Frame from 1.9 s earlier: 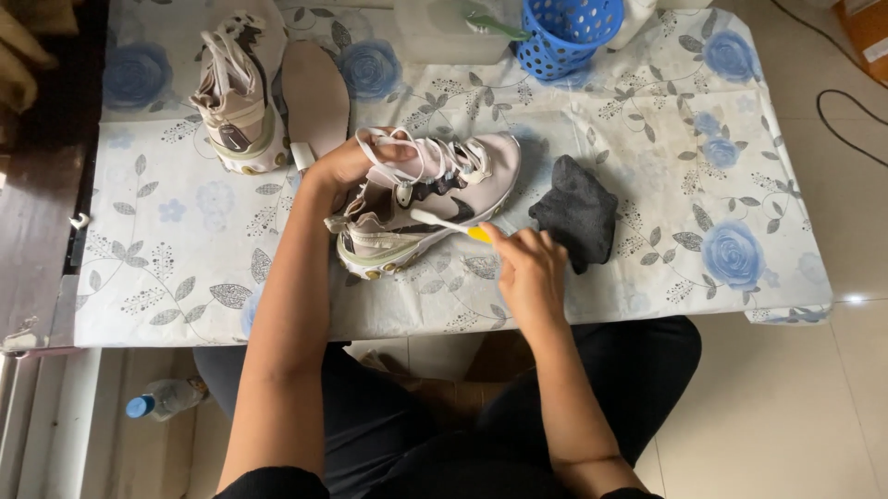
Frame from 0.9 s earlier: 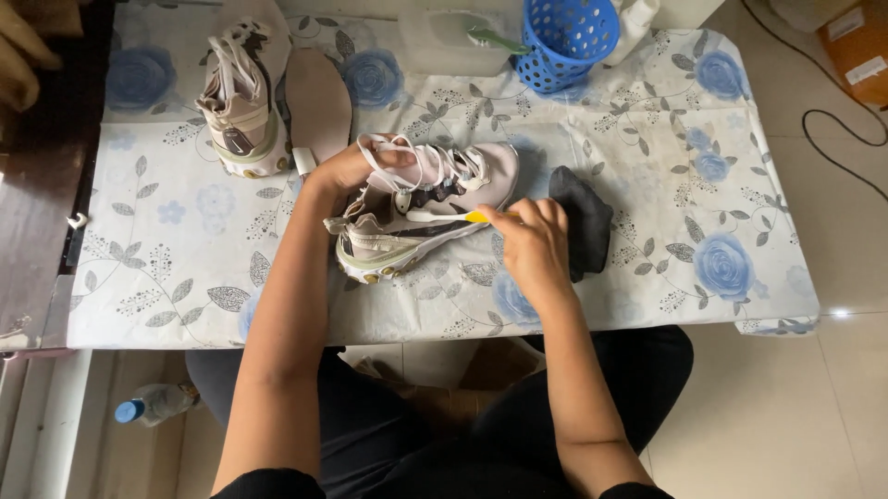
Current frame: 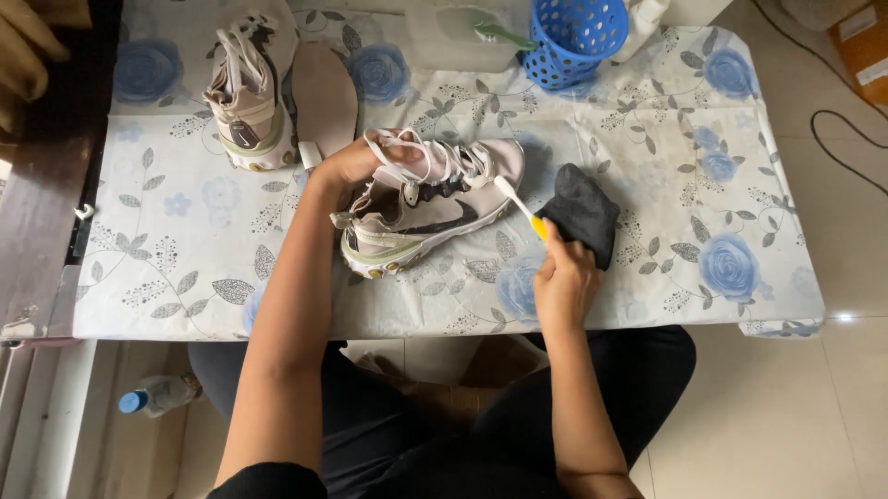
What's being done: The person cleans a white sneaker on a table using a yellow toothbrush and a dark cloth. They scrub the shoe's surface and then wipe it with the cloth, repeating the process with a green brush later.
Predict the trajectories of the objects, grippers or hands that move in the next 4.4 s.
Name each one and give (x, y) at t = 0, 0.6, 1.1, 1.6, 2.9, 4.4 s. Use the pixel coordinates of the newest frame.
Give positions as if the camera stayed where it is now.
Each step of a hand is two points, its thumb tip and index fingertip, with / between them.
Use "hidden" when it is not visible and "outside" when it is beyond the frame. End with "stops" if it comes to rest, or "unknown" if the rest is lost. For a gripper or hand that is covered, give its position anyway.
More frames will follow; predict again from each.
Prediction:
yellow and white toothbrush: (533, 220) (539, 233) (534, 244) (522, 250) (519, 229) (473, 266)
right hand: (554, 253)/(546, 226) (560, 264)/(553, 236) (557, 273)/(546, 245) (548, 274)/(533, 250) (534, 257)/(530, 233) (491, 294)/(482, 266)

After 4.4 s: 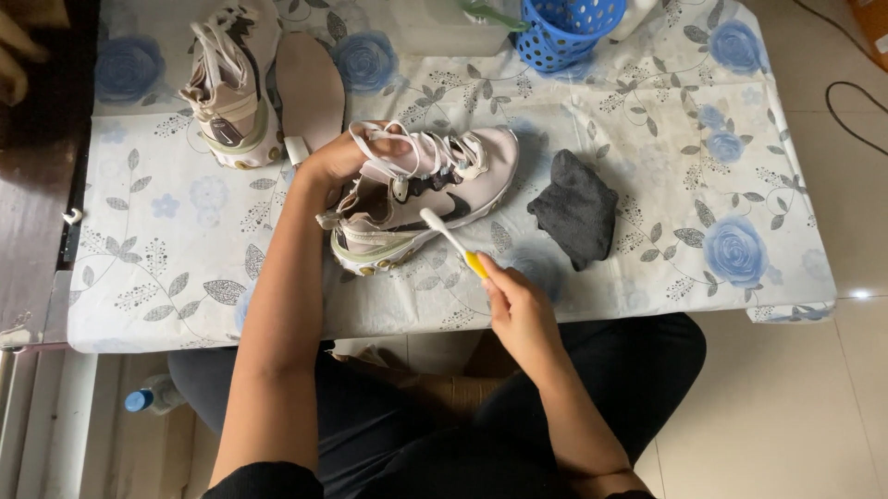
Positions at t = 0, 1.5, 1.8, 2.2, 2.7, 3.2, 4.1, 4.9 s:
yellow and white toothbrush: (469, 258) (473, 243) (502, 226) (456, 258) (519, 235) (512, 234) (488, 19) (514, 34)
dark grey cloth: (576, 208) (576, 208) (576, 208) (576, 208) (576, 208) (576, 208) (576, 208) (424, 223)
right hand: (488, 285)/(478, 257) (495, 273)/(487, 243) (510, 261)/(504, 231) (476, 285)/(466, 256) (530, 262)/(527, 235) (529, 259)/(524, 233) (515, 5)/(522, 7) (425, 229)/(409, 215)

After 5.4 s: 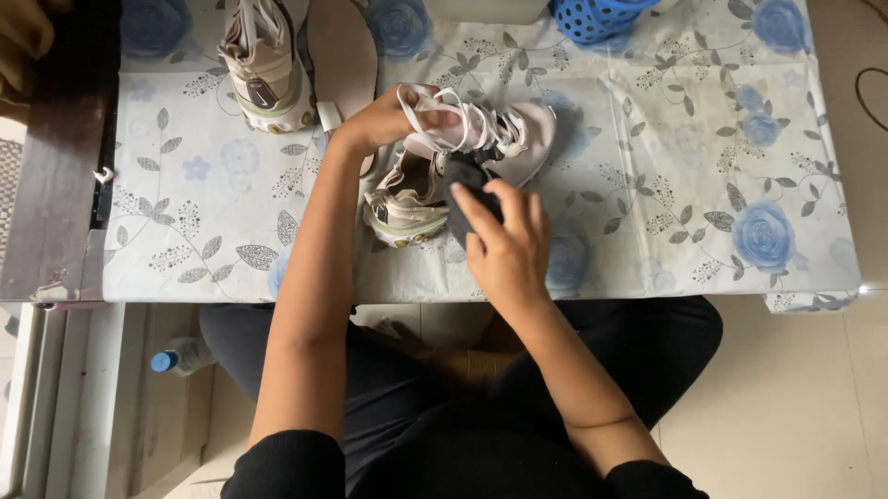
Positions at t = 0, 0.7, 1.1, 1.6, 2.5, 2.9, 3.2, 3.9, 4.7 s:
white and pale pink sneaker: (459, 159) (469, 174) (477, 172) (472, 186) (473, 186) (474, 172) (469, 181) stops
dark grey cloth: (469, 194) (482, 199) (460, 193) (524, 183) (545, 167) (486, 216) (517, 183) (546, 161) (452, 209)
left hand: (459, 120)/(451, 125) (421, 204)/(406, 196) (417, 203)/(405, 195) (416, 204)/(403, 199) (420, 207)/(407, 203) (417, 207)/(403, 203) (415, 206)/(405, 201) (412, 207)/(404, 199) (409, 217)/(401, 199)
right hand: (485, 224)/(457, 189) (491, 236)/(475, 211) (468, 224)/(443, 201) (529, 202)/(513, 189) (555, 192)/(539, 173) (455, 244)/(433, 206) (531, 210)/(516, 182) (563, 184)/(548, 160) (474, 228)/(438, 212)

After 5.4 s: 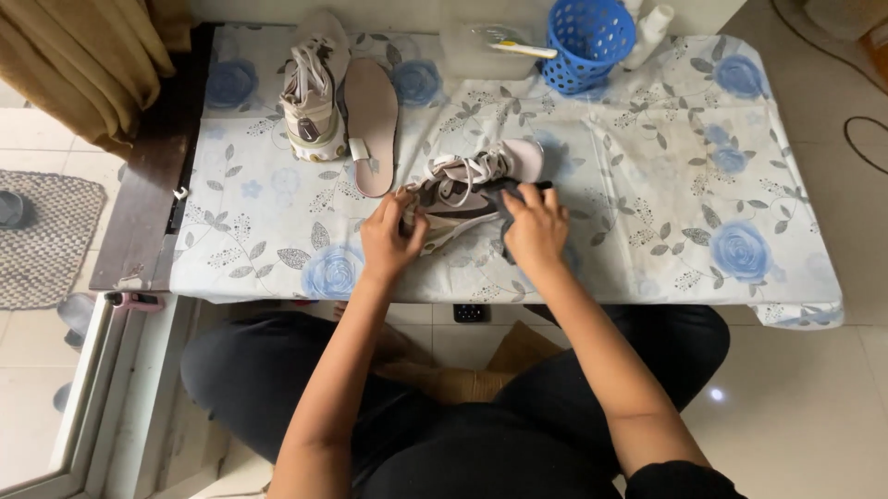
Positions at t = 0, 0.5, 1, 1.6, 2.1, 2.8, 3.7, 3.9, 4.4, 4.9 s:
white and pale pink sneaker: (465, 193) (475, 178) (468, 178) (471, 179) (473, 170) stops
dark grey cloth: (511, 204) (472, 182) (528, 184) (581, 166) (499, 162) (504, 141) (536, 139) (537, 130) (546, 128) (553, 136)
left hand: (418, 211)/(414, 199) (420, 206)/(416, 194) (424, 205)/(407, 200) (454, 210)/(442, 201) (444, 193)/(445, 183) (440, 190)/(448, 193) (443, 193)/(450, 198) stops
right hand: (518, 218)/(504, 196) (476, 243)/(463, 208) (571, 212)/(612, 177) (676, 218)/(670, 239) (449, 214)/(447, 213) (489, 208)/(477, 202) (504, 206)/(492, 195) (523, 202)/(514, 190) (520, 188)/(509, 179) (536, 193)/(526, 178)

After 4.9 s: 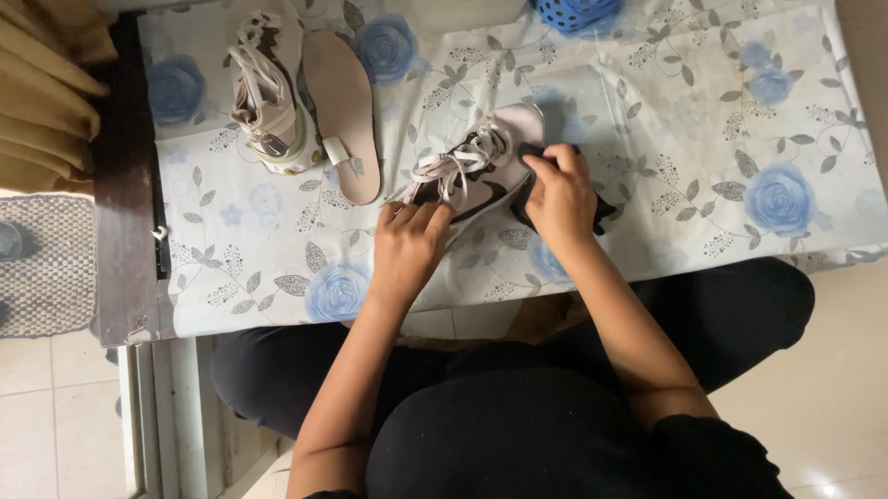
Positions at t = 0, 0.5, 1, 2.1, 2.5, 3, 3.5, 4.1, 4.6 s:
white and pale pink sneaker: (469, 172) (466, 187) (468, 188) (479, 192) (467, 190) (469, 194) (538, 209) (467, 172) (460, 192)
dark grey cloth: (558, 194) (571, 207) (554, 208) stops
left hand: (439, 211)/(444, 218) (431, 219)/(418, 208) (454, 256)/(435, 211) (473, 260)/(446, 220) (465, 252)/(433, 210) (463, 275)/(436, 216) (415, 251)/(398, 211) (404, 220)/(374, 176) (442, 220)/(418, 180)
right hand: (542, 179)/(529, 163) (591, 154)/(587, 130) (657, 156)/(664, 129) (554, 237)/(548, 248) (674, 179)/(671, 176) (458, 221)/(498, 148) (570, 200)/(581, 149) (473, 186)/(484, 171) (479, 206)/(510, 149)

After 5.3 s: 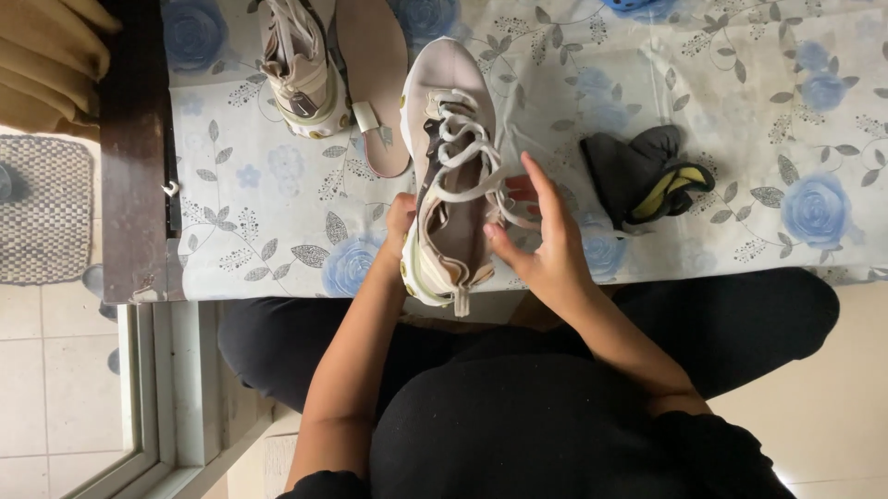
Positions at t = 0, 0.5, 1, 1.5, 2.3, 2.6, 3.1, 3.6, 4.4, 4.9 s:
white and pale pink sneaker: (451, 173) (460, 175) (476, 180) (488, 214) (425, 193) (384, 181) (393, 174) (394, 157) (499, 193) (517, 167)
dark grey cloth: (644, 177) (644, 177) (644, 177) (644, 177) (632, 159) (536, 158) (538, 142) (566, 89) (498, 110) (498, 110)
left hand: (450, 209)/(461, 190) (432, 209)/(454, 215) (464, 222)/(477, 183) (492, 227)/(463, 157) (387, 215)/(425, 172) (337, 220)/(377, 167) (346, 208)/(380, 160) (369, 201)/(405, 166) (472, 168)/(470, 124) (500, 230)/(495, 174)
right hand: (483, 227)/(525, 151) (475, 250)/(505, 245) (537, 215)/(541, 225) (631, 89)/(609, 81) (627, 149)/(648, 132) (563, 144)/(581, 71) (542, 152)/(539, 164) (577, 146)/(567, 116) (587, 88)/(577, 86) outside

